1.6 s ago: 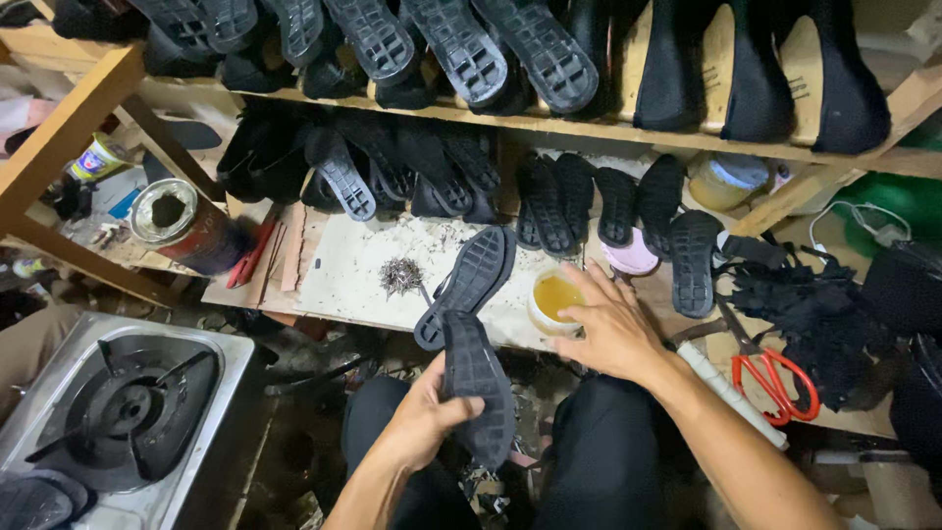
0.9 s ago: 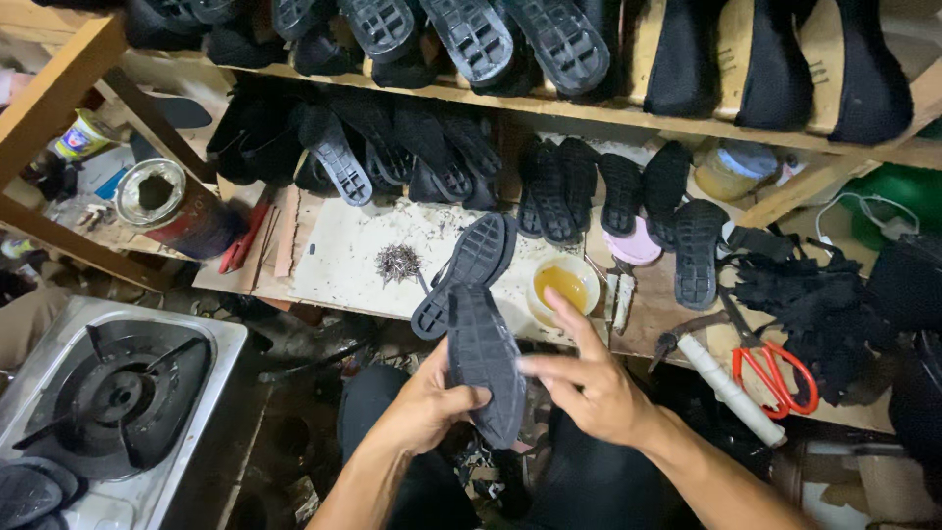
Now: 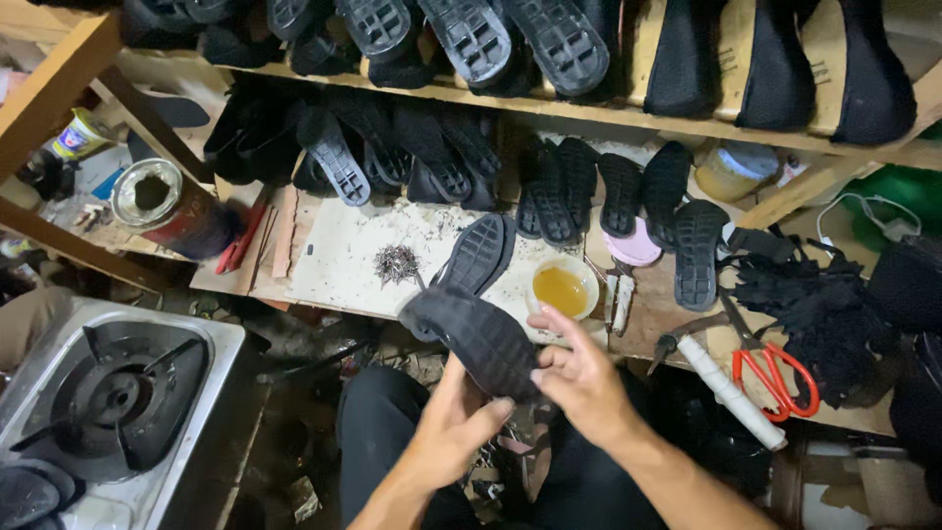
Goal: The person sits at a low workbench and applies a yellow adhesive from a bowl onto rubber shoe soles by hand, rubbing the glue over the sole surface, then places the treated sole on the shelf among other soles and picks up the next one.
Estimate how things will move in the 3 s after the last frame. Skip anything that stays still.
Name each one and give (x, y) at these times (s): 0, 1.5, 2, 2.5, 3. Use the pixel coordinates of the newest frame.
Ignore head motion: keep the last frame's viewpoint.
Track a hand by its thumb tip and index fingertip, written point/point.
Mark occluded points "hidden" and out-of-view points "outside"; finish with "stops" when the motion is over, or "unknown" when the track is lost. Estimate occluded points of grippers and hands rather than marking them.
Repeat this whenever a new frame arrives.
black rubber shoe sole: (474, 340) (480, 409) (469, 377) (464, 388) (468, 358)
left hand: (493, 408)/(484, 351) (409, 361)/(507, 341) (409, 332)/(483, 311) (379, 346)/(469, 311) (382, 322)/(460, 282)
right hand: (539, 376)/(540, 304) (531, 369)/(514, 335) (501, 402)/(504, 376) (556, 316)/(563, 317) (496, 440)/(482, 385)

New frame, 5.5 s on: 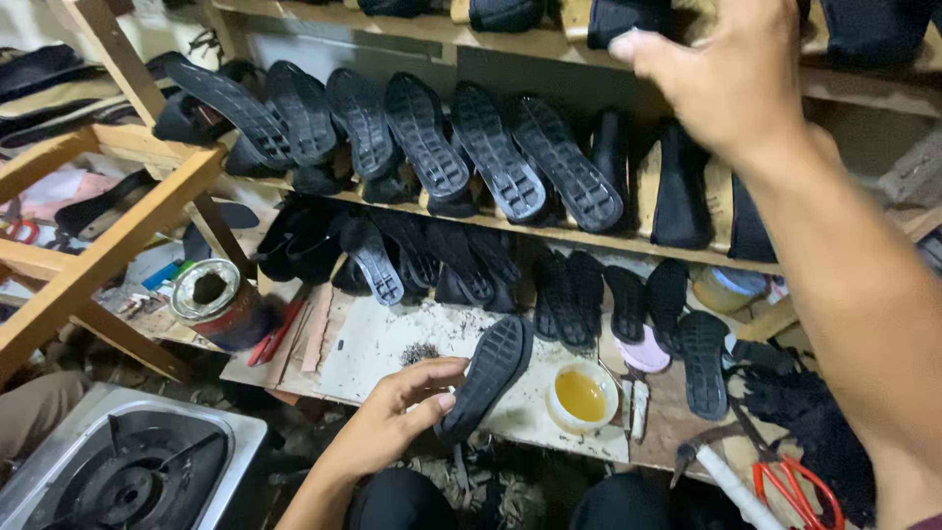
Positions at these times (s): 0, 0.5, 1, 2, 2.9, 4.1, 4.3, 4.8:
black rubber shoe sole: (483, 377) (492, 361) (492, 356) (418, 458) (515, 515) (512, 475) (510, 450) (488, 424)
left hand: (450, 399)/(466, 369) (489, 389)/(466, 368) (490, 383)/(461, 355) (413, 431)/(422, 420) (509, 492)/(527, 480) (513, 518)/(519, 451) (511, 504)/(518, 434) (494, 454)/(494, 408)
right hand: (648, 73)/(673, 11) (602, 399)/(587, 366) (549, 424)/(561, 377) (578, 424)/(597, 413) (566, 484)/(539, 465) (573, 476)/(555, 444) (565, 506)/(537, 488) (572, 498)/(547, 487)

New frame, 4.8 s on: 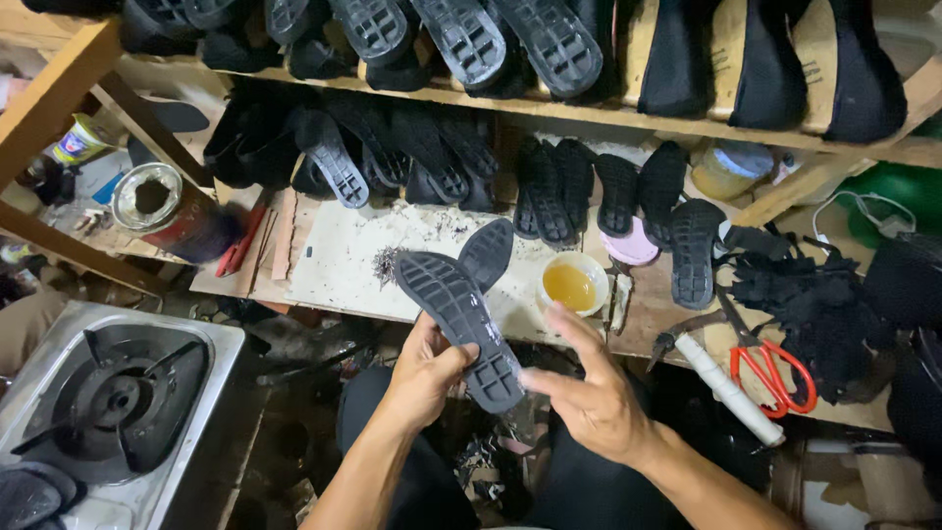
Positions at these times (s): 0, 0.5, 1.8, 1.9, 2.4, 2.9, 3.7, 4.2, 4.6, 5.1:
black rubber shoe sole: (459, 324) (454, 310) (494, 401) (495, 403) (497, 406) (485, 382) (486, 366) (483, 333) (472, 320) (472, 430)
left hand: (471, 352)/(472, 309) (495, 364)/(483, 321) (480, 390)/(501, 333) (486, 394)/(507, 335) (492, 400)/(508, 345) (483, 393)/(491, 346) (483, 407)/(501, 349) (486, 363)/(490, 315) (486, 345)/(477, 307) (423, 369)/(482, 360)
right hand: (547, 389)/(521, 380) (529, 374)/(539, 316) (537, 380)/(519, 351) (543, 368)/(518, 342) (549, 373)/(516, 358) (557, 331)/(563, 285) (548, 401)/(519, 396) (547, 386)/(523, 378) (549, 391)/(523, 378) (550, 372)/(534, 305)

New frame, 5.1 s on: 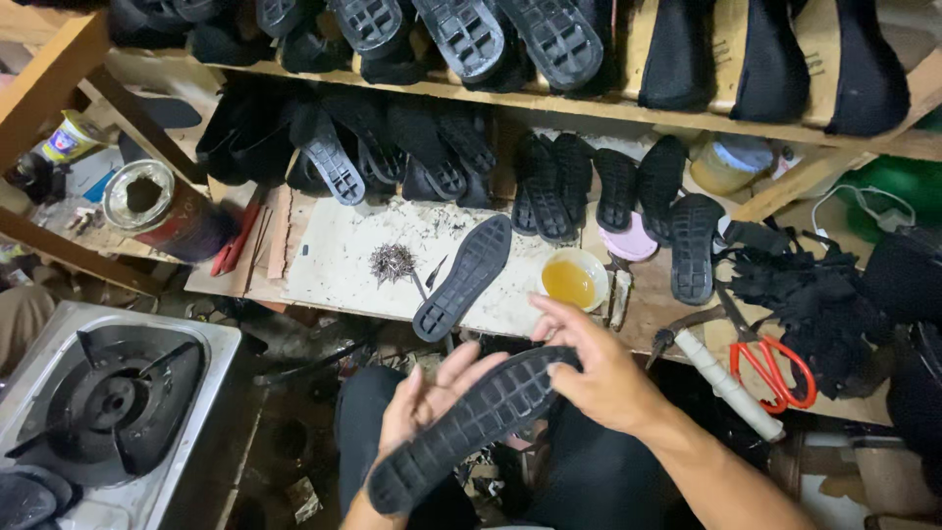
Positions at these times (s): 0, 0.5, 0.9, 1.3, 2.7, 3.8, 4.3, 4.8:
black rubber shoe sole: (471, 427) (463, 419) (479, 407) (481, 406) (486, 389) (539, 214) outside hidden
left hand: (421, 367)/(481, 356) (383, 371)/(482, 345) (399, 354)/(502, 333) (402, 345)/(500, 326) (414, 328)/(507, 307) (336, 227)/(422, 145) outside (414, 98)/(453, 32)
right hand: (549, 369)/(533, 302) (551, 320)/(565, 295) (530, 394)/(506, 365) (514, 376)/(498, 343) (504, 397)/(492, 344) (617, 320)/(673, 244) outside outside

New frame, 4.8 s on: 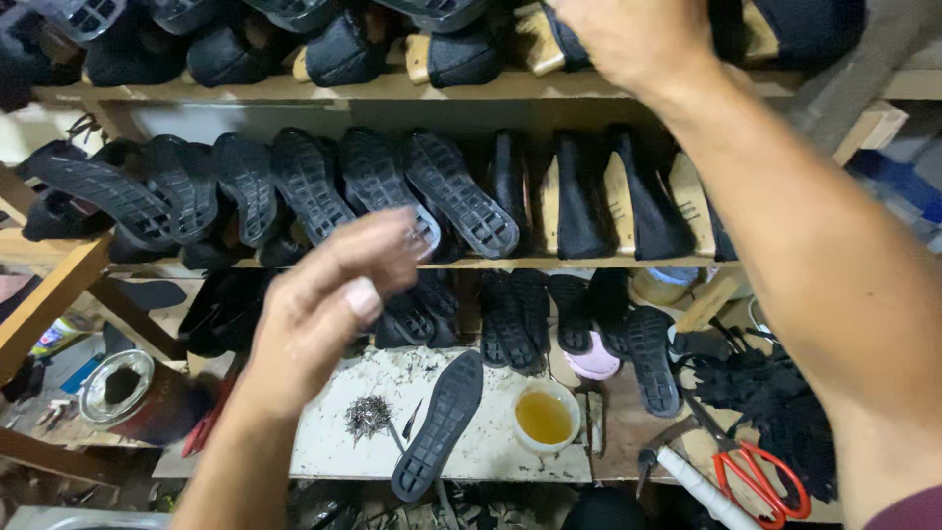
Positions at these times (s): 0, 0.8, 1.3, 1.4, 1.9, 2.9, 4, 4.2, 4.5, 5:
black rubber shoe sole: (439, 425) (453, 394) (444, 528) (448, 529) outside outside (437, 470) (436, 468) outside outside
left hand: (367, 296)/(397, 237) (458, 422)/(430, 395) (437, 493)/(451, 487) (443, 507)/(457, 490) outside/(505, 519) outside/(489, 521) (465, 490)/(446, 447) (486, 516)/(462, 469) outside/(474, 517) outside/(493, 510)
right hand: (568, 32)/(574, 10) (551, 429)/(549, 394) (547, 449)/(561, 435) (546, 459)/(560, 456) (546, 489)/(508, 475) (542, 473)/(539, 458) outside outside/(509, 483) (556, 491)/(552, 408) (541, 467)/(541, 410)

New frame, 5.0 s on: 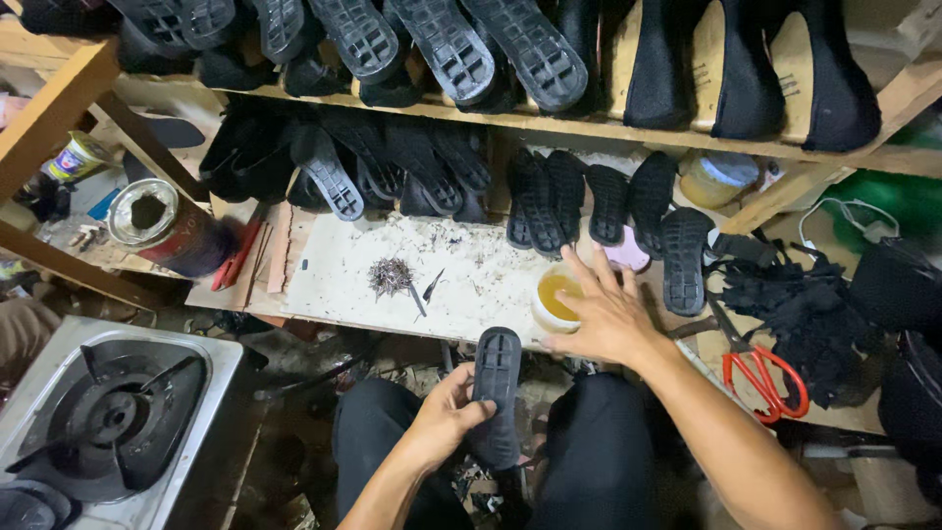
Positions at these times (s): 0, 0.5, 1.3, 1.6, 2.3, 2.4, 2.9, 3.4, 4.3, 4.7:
black rubber shoe sole: (495, 397) (498, 407) (496, 377) (493, 399) (473, 353) (469, 340) (466, 332) (466, 418) (472, 409) (471, 380)
left hand: (494, 408)/(499, 376) (489, 400)/(499, 356) (489, 386)/(491, 352) (491, 412)/(503, 365) (477, 388)/(479, 331) (478, 383)/(478, 328) (495, 386)/(474, 325) (413, 393)/(479, 365) (379, 380)/(488, 343) (383, 358)/(476, 313)
right hand: (549, 346)/(558, 297) (539, 397)/(518, 371) (533, 413)/(522, 375) (542, 390)/(517, 368) (535, 400)/(509, 393) (536, 397)/(513, 390) (534, 389)/(524, 346) (538, 361)/(520, 317) (507, 456)/(485, 408) (480, 470)/(460, 418)

